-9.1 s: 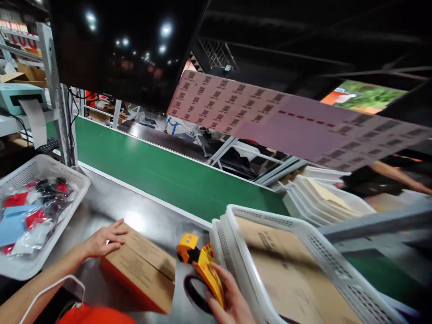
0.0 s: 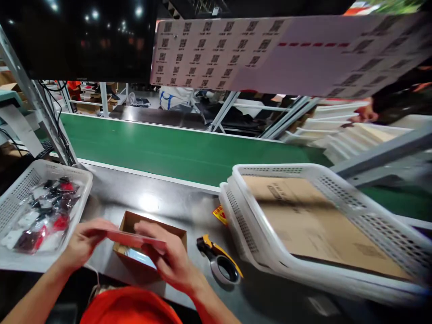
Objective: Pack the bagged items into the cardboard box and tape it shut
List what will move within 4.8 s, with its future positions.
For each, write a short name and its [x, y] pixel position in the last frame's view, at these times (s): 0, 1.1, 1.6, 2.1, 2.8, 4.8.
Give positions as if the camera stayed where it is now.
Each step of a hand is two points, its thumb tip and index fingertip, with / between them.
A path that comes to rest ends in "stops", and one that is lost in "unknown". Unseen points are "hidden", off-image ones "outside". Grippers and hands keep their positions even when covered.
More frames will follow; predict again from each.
cardboard box with red sides: [150, 245] [151, 238] [140, 230] [130, 223] stops
flat pink packet: [132, 238] [148, 233] hidden hidden hidden hidden
bunch of bagged red, white and black items: [51, 205] [51, 205] [59, 203] [57, 206] [61, 206] [56, 203]
left hand: [100, 229]/[105, 224] [111, 240]/[117, 218] [62, 215]/[74, 181] [58, 224]/[68, 191] [57, 200]/[62, 192] [59, 237]/[57, 205]
right hand: [149, 245]/[143, 225] [164, 239]/[154, 241] unknown

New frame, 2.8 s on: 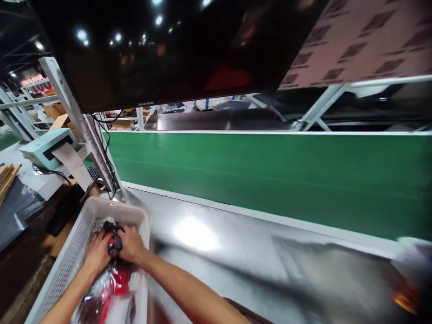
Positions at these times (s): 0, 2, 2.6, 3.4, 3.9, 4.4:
bunch of bagged red, white and black items: [113, 261] [110, 265] [116, 268] [114, 267] [107, 272] [111, 274]
left hand: [107, 249]/[111, 235] outside/[110, 263] outside/[108, 265] [114, 315]/[104, 264] [92, 284]/[97, 253] [95, 281]/[81, 248]
right hand: [120, 252]/[118, 235] outside/[188, 309] [131, 271]/[104, 249] [131, 267]/[111, 246] [117, 264]/[110, 248] [150, 270]/[144, 248]

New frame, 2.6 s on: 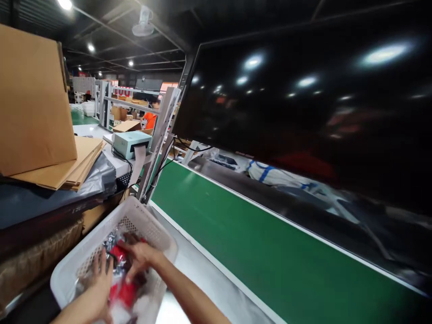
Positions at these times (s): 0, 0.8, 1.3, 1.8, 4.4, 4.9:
bunch of bagged red, white and black items: [121, 270] [119, 267] [118, 266] [151, 273] hidden hidden
handful of small bagged red, white and dark items: hidden hidden hidden [123, 323] [126, 290] [122, 281]
left hand: outside/[111, 260] [103, 311]/[109, 257] [103, 267]/[115, 244] [132, 269]/[122, 231] [117, 287]/[129, 276] [107, 269]/[119, 254]
right hand: [132, 284]/[116, 245] [132, 280]/[123, 246] [127, 267]/[127, 248] [184, 301]/[192, 276] [151, 259]/[147, 249] [154, 250]/[154, 246]

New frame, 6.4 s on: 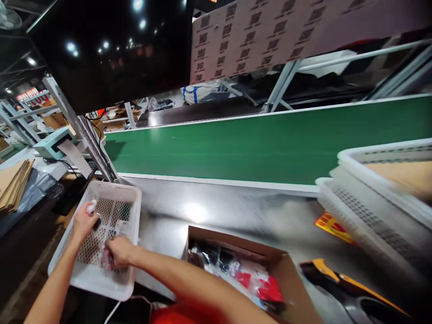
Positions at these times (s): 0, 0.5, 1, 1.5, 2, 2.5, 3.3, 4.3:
cardboard box with red sides: [246, 277] [246, 277] [246, 277] [246, 277] [246, 277] [246, 277] [223, 277] [233, 280]
handful of small bagged red, white and dark items: [105, 238] [95, 251] [137, 231] [237, 267] [228, 269] [226, 268] [234, 277] hidden
left hand: [95, 214]/[93, 206] [89, 240]/[79, 231] [126, 235]/[110, 220] [239, 300]/[221, 255] [218, 275]/[218, 258] [222, 290]/[212, 256] [233, 313]/[216, 280] [210, 275]/[224, 262]
right hand: [114, 270]/[111, 253] [113, 268]/[109, 259] [167, 242]/[170, 234] [266, 302]/[240, 258] [260, 286]/[239, 273] unknown

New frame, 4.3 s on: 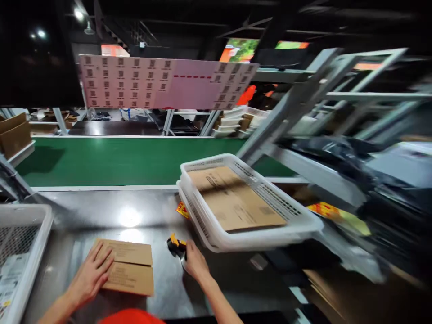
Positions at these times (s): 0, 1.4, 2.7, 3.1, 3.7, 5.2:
cardboard box with red sides: [125, 267] [114, 269] [103, 272] stops
yellow tape dispenser: [180, 249] [135, 263] [139, 264] [137, 272] [135, 272] [135, 263]
left hand: [104, 272]/[114, 255] [103, 253]/[111, 261] [128, 259]/[141, 267] [126, 260]/[137, 264] [124, 263]/[131, 264] [80, 241]/[78, 247]
right hand: [187, 256]/[182, 243] [146, 276]/[136, 258] unknown

